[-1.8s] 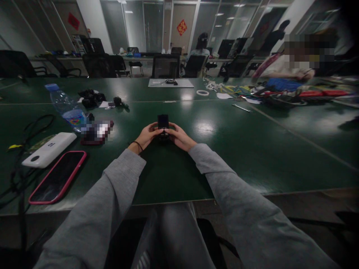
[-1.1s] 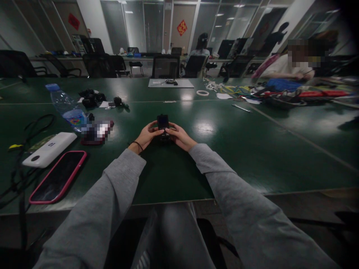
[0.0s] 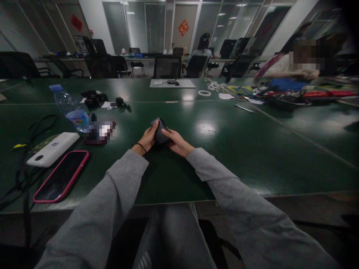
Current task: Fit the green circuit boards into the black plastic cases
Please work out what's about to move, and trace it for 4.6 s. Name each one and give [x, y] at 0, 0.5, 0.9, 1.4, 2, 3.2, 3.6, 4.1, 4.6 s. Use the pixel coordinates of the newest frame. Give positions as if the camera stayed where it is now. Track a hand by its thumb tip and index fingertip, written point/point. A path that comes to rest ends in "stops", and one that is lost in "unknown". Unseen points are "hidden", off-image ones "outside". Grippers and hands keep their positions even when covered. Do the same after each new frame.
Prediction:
black plastic case: [160, 131] [161, 127] [159, 129] [173, 120] [173, 127] [178, 126] stops
green circuit board with small screen: [164, 128] [162, 128] [161, 128] [155, 129] stops
left hand: [158, 120]/[165, 126] [150, 117]/[163, 124] [150, 119]/[168, 125] [145, 117]/[161, 120] [143, 117]/[158, 119] [142, 117]/[158, 119] [150, 116]/[153, 118] [157, 123]/[155, 120] [152, 130]/[150, 122]
right hand: [161, 130]/[159, 129] [160, 133]/[165, 122] [159, 136]/[164, 117] [170, 126]/[180, 108] [171, 132]/[174, 120] [183, 123]/[184, 123] [182, 123]/[184, 122] [189, 120]/[187, 120] [183, 121]/[184, 121]

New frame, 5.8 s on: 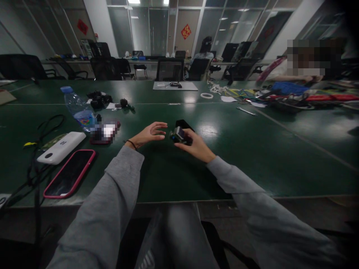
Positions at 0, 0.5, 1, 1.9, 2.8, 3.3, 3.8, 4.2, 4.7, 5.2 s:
black plastic case: [183, 126] [183, 126] [183, 126] [170, 131] hidden hidden [246, 132] [162, 134] [163, 134] [165, 132]
green circuit board with small screen: [179, 136] [243, 146] [314, 157] [314, 157] [314, 157] [250, 148] [198, 140] [162, 134] [163, 135] [165, 133]
left hand: [163, 137]/[166, 125] [161, 131]/[164, 127] [161, 132]/[164, 128] [165, 131]/[164, 123] [170, 135]/[170, 130] [169, 136]/[171, 132] [167, 131]/[168, 129] [156, 122]/[158, 127] [157, 123]/[156, 131] [161, 123]/[158, 120]

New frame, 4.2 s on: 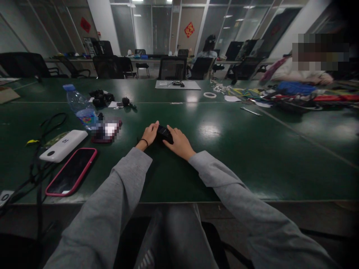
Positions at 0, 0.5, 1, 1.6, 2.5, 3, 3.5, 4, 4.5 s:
black plastic case: [164, 134] [165, 134] [167, 132] stops
green circuit board with small screen: [164, 134] [166, 135] [168, 133] [170, 129] stops
left hand: [158, 122]/[160, 127] [159, 123]/[158, 131] [163, 123]/[160, 119] [170, 133]/[163, 122] [169, 132]/[164, 123] [169, 133]/[164, 123] [168, 130]/[164, 123] [168, 130]/[163, 123] [170, 132]/[163, 123]
right hand: [165, 140]/[167, 126] [165, 141]/[167, 129] [170, 132]/[170, 127] [173, 131]/[173, 126] [171, 133]/[172, 127] [171, 134]/[172, 127] stops

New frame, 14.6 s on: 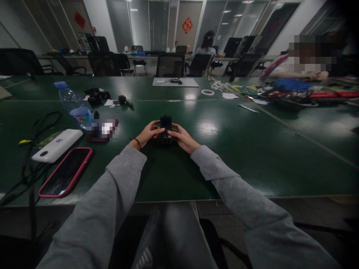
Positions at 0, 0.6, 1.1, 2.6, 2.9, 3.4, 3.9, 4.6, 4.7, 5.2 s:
black plastic case: [166, 129] [166, 129] [165, 130] [166, 130] [165, 130] [165, 130] [166, 129] [168, 129] [169, 129] [171, 124]
left hand: [165, 130]/[162, 122] [166, 130]/[162, 122] [167, 130]/[162, 123] [162, 122]/[162, 123] [163, 123]/[162, 123] [163, 123]/[163, 124] [164, 123]/[163, 126] [163, 123]/[163, 128] stops
right hand: [168, 132]/[169, 124] [168, 132]/[168, 125] [167, 132]/[168, 125] [166, 131]/[167, 126] [167, 131]/[167, 126] [167, 130]/[167, 126] [166, 130]/[168, 122] [165, 138]/[172, 118] [166, 137]/[172, 118] [170, 132]/[177, 114]

